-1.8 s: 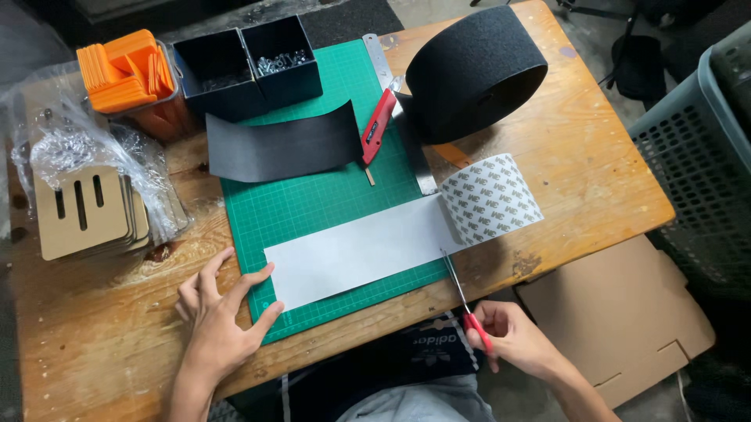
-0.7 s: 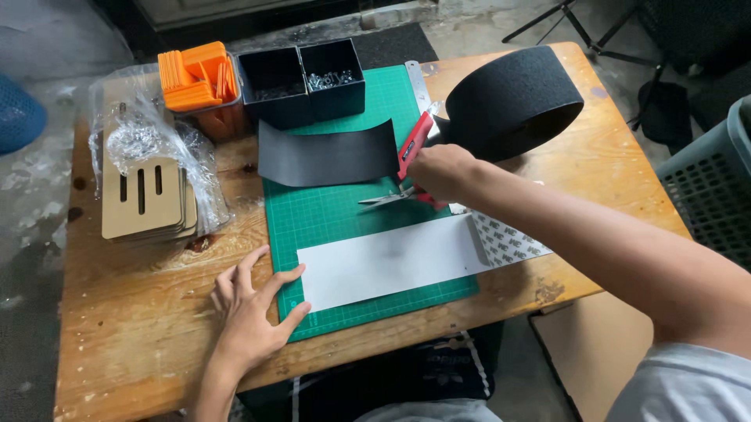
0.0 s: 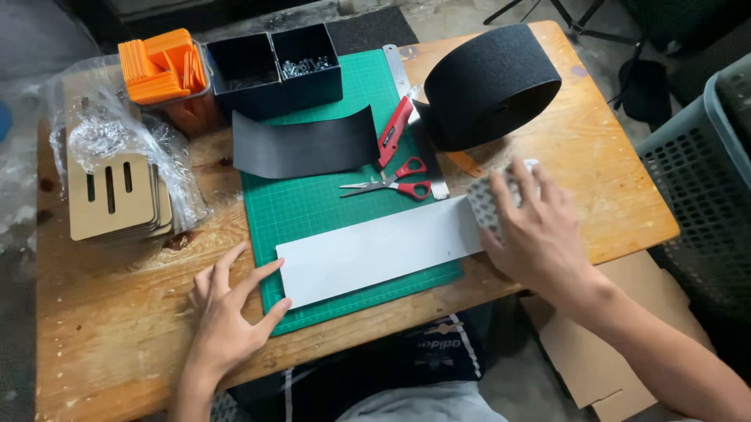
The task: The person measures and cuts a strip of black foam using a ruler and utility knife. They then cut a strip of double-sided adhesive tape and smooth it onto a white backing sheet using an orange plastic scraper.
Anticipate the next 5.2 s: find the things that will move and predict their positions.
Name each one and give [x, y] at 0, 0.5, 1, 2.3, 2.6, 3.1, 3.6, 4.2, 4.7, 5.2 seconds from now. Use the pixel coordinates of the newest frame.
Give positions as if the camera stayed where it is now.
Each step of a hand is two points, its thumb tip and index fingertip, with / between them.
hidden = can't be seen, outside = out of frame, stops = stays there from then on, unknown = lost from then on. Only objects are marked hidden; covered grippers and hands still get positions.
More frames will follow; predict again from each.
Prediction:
patterned double-sided tape roll: [502, 197] [556, 188] [572, 186] [537, 191] stops
left hand: [288, 304]/[283, 265] [235, 323]/[229, 279] [154, 335]/[149, 290] [85, 360]/[82, 315] [87, 373]/[82, 314] [307, 275]/[300, 231] [295, 255]/[301, 219] [261, 300]/[264, 292] [279, 301]/[277, 291] [283, 300]/[281, 293]
right hand: [480, 229]/[495, 170] [527, 198]/[606, 176] [544, 192]/[616, 177] [532, 182]/[553, 170] [452, 204]/[463, 194] [296, 248]/[310, 254] [319, 246]/[337, 251] [398, 236]/[436, 245] [417, 231]/[452, 245] [426, 231]/[458, 240]

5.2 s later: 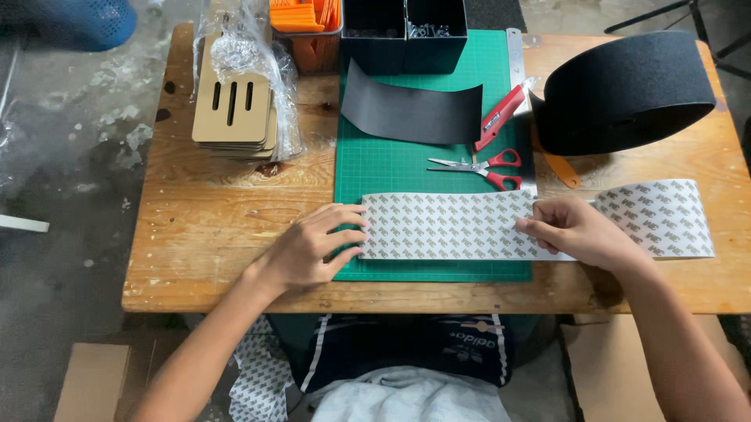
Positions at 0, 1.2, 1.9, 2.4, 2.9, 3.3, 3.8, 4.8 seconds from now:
right hand: [515, 226]/[547, 243] [518, 231]/[548, 250] [518, 232]/[548, 251] [524, 230]/[538, 249] [525, 230]/[535, 250] [527, 230]/[537, 248] [523, 230]/[533, 246] [521, 231]/[530, 247]

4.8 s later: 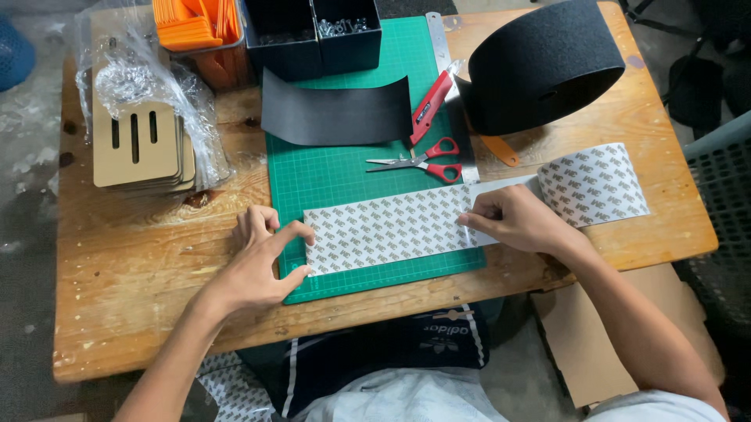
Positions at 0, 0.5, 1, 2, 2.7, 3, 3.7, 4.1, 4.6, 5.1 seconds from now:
orange plastic scraper: [500, 149] [500, 149] [500, 149] [500, 149] [500, 149] [500, 149] [493, 139] [488, 137] [482, 134] [477, 128]
right hand: [465, 217]/[477, 231] [465, 218]/[476, 231] [464, 219]/[479, 227] [458, 225]/[457, 210] [472, 243]/[448, 194] [468, 244]/[454, 199] [497, 168]/[500, 176] [490, 161]/[511, 153] [479, 157]/[503, 160] [475, 146]/[495, 170]

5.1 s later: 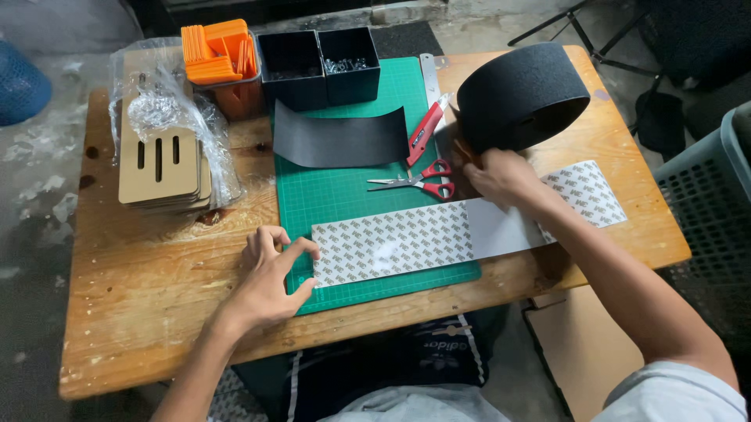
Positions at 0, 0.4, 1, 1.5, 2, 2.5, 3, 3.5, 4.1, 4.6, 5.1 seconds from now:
orange plastic scraper: [467, 152] [464, 145] [439, 237] [426, 234] [400, 238] [336, 272] [315, 263] [314, 221] [346, 251] [349, 243] [412, 191]
left hand: [311, 287]/[313, 261] [312, 286]/[314, 262] [307, 288]/[311, 265] [400, 326]/[398, 278] [409, 332]/[395, 279] [418, 336]/[369, 286] [419, 330]/[375, 282] [406, 330]/[366, 278] [414, 326]/[372, 278] [412, 328]/[369, 280] [406, 323]/[371, 277]
right hand: [466, 168]/[485, 190] [464, 169]/[466, 169] [454, 248]/[453, 250] [438, 238]/[423, 238] [414, 241]/[398, 240] [349, 285]/[345, 281] [344, 282]/[329, 276] [330, 221]/[317, 221] [359, 243]/[346, 252] [363, 247]/[353, 248] [407, 195]/[401, 177]

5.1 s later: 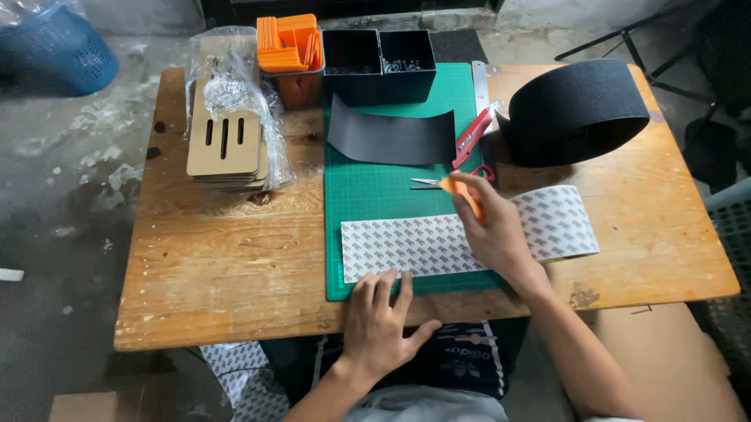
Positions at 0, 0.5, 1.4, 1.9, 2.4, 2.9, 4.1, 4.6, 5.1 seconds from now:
orange plastic scraper: [464, 193] [433, 184] [402, 229] [381, 236] [408, 234] [494, 231] [466, 240] [395, 244] [407, 250]
left hand: [440, 322]/[409, 274] [436, 311]/[406, 268] [434, 308]/[399, 256] [412, 298]/[387, 270] [415, 300]/[398, 248] [411, 295]/[386, 250] [382, 278]/[379, 252] [379, 279]/[383, 249] [381, 281]/[382, 240]
right hand: [456, 197]/[450, 179] [434, 197]/[421, 175] [407, 234]/[396, 229] [391, 243]/[379, 239] [414, 238]/[404, 236] [498, 238]/[489, 232] [474, 250]/[464, 244] [404, 256]/[398, 248] [415, 262]/[408, 256]

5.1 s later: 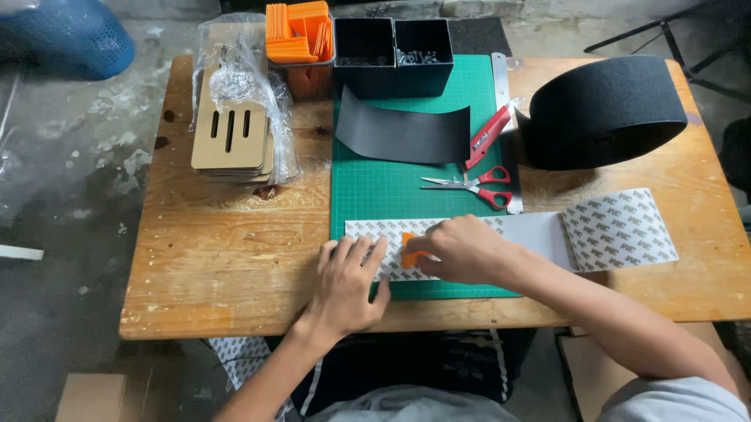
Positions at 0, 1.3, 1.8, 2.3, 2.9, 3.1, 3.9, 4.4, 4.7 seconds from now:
orange plastic scraper: [413, 251] [386, 217] [417, 234] [394, 239] [391, 235] [388, 230] [385, 210] [379, 249] [406, 222]
left hand: [385, 281]/[387, 240] [385, 294]/[394, 252] [387, 291]/[393, 256] [416, 307]/[401, 267] [415, 309]/[399, 273] [418, 313]/[399, 274] [413, 309]/[400, 271] [415, 302]/[401, 271] [418, 301]/[394, 243]
right hand: [420, 264]/[413, 256] [405, 215]/[394, 223] [429, 240]/[428, 237] [415, 250]/[408, 249] [407, 254]/[398, 240] [397, 248]/[388, 234] [387, 237]/[392, 208] [395, 258]/[383, 245] [411, 233]/[420, 227]

